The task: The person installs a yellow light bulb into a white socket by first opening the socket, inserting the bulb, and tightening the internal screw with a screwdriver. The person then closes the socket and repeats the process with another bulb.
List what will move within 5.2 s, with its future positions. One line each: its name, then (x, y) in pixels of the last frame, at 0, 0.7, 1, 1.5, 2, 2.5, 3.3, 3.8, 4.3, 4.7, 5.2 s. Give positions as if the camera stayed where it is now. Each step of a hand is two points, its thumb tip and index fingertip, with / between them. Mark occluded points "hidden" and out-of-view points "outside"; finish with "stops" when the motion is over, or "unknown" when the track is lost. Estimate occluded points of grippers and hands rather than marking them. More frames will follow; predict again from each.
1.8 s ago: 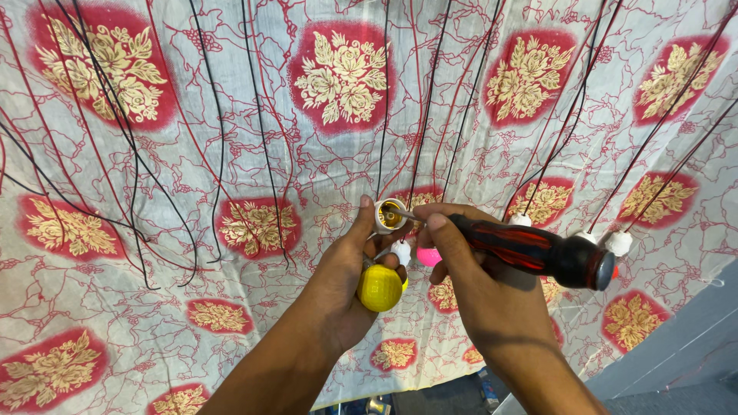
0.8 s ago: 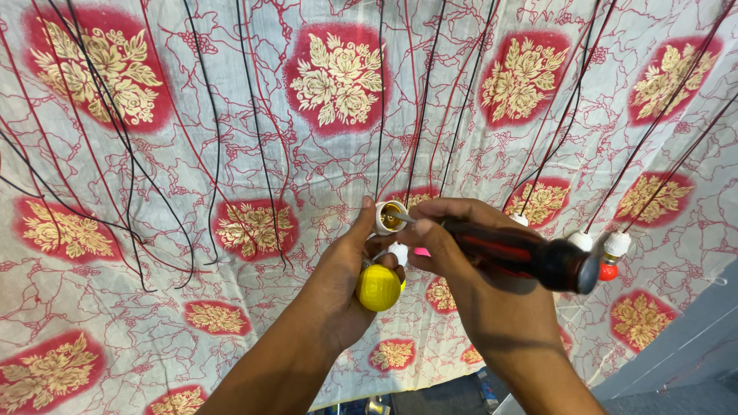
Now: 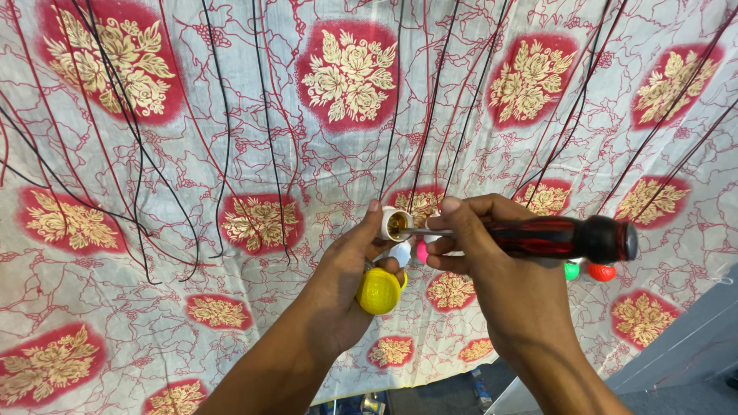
red and black screwdriver: (519, 236) (537, 223) (527, 228) (512, 244) (461, 270) (407, 285) (442, 271) (443, 264) (448, 259) (439, 261) (445, 263)
yellow light bulb: (378, 290) (358, 282) (353, 281) (348, 285) (349, 285) (352, 276) (395, 246) (395, 244) (400, 239) stops
white bulb socket: (397, 224) (375, 215) (371, 212) (368, 215) (370, 218) (372, 216) (361, 208) (362, 209) (369, 217) stops
left hand: (371, 205)/(396, 227) (350, 197)/(376, 218) (346, 196)/(374, 219) (343, 197)/(370, 216) (343, 199)/(370, 218) (347, 201)/(373, 221) (337, 194)/(364, 211) (339, 193)/(366, 211) (346, 199)/(366, 211) (352, 204)/(369, 211) (363, 208)/(378, 209)
right hand: (453, 210)/(444, 228) (499, 181)/(469, 206) (491, 191)/(470, 217) (458, 214)/(444, 218) (422, 253)/(411, 254) (354, 289)/(367, 264) (382, 264)/(406, 236) (383, 252)/(405, 231) (386, 257)/(407, 229) (382, 264)/(404, 231) (383, 263)/(411, 226)

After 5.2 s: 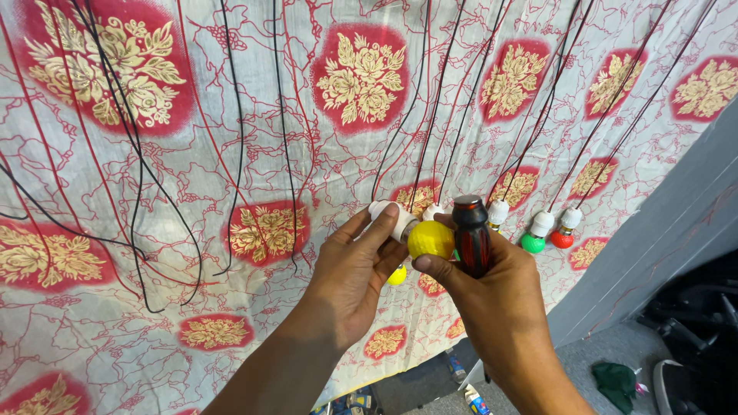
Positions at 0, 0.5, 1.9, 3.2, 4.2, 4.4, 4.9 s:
red and black screwdriver: (474, 254) (473, 260) (458, 266) (462, 282) (444, 305) (446, 305) (452, 319)
yellow light bulb: (430, 241) (428, 246) (422, 255) (409, 274) (360, 281) (353, 271) (358, 252)
white bulb socket: (392, 219) (393, 216) (387, 228) (392, 241) (368, 252) (359, 243) (361, 229)
left hand: (388, 212)/(397, 212) (400, 212)/(407, 207) (394, 228)/(400, 232) (403, 257)/(397, 235) (379, 275)/(375, 253) (374, 273)/(363, 245) (361, 280)/(345, 259)
right hand: (418, 261)/(433, 224) (424, 253)/(427, 233) (417, 265)/(421, 241) (438, 262)/(428, 271) (416, 290)/(414, 291) (417, 293)/(414, 295) (428, 313)/(423, 313)

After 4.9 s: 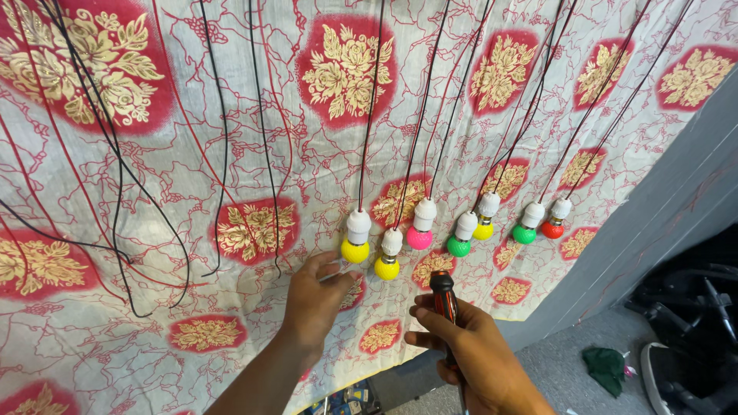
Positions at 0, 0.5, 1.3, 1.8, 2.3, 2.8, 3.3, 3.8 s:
red and black screwdriver: (447, 314) (463, 317) outside outside outside outside outside outside
left hand: (356, 276)/(339, 255) (432, 382)/(433, 398) (490, 364)/(497, 372) outside outside outside outside outside
right hand: (423, 308)/(419, 308) (471, 295)/(459, 291) outside outside outside outside outside outside

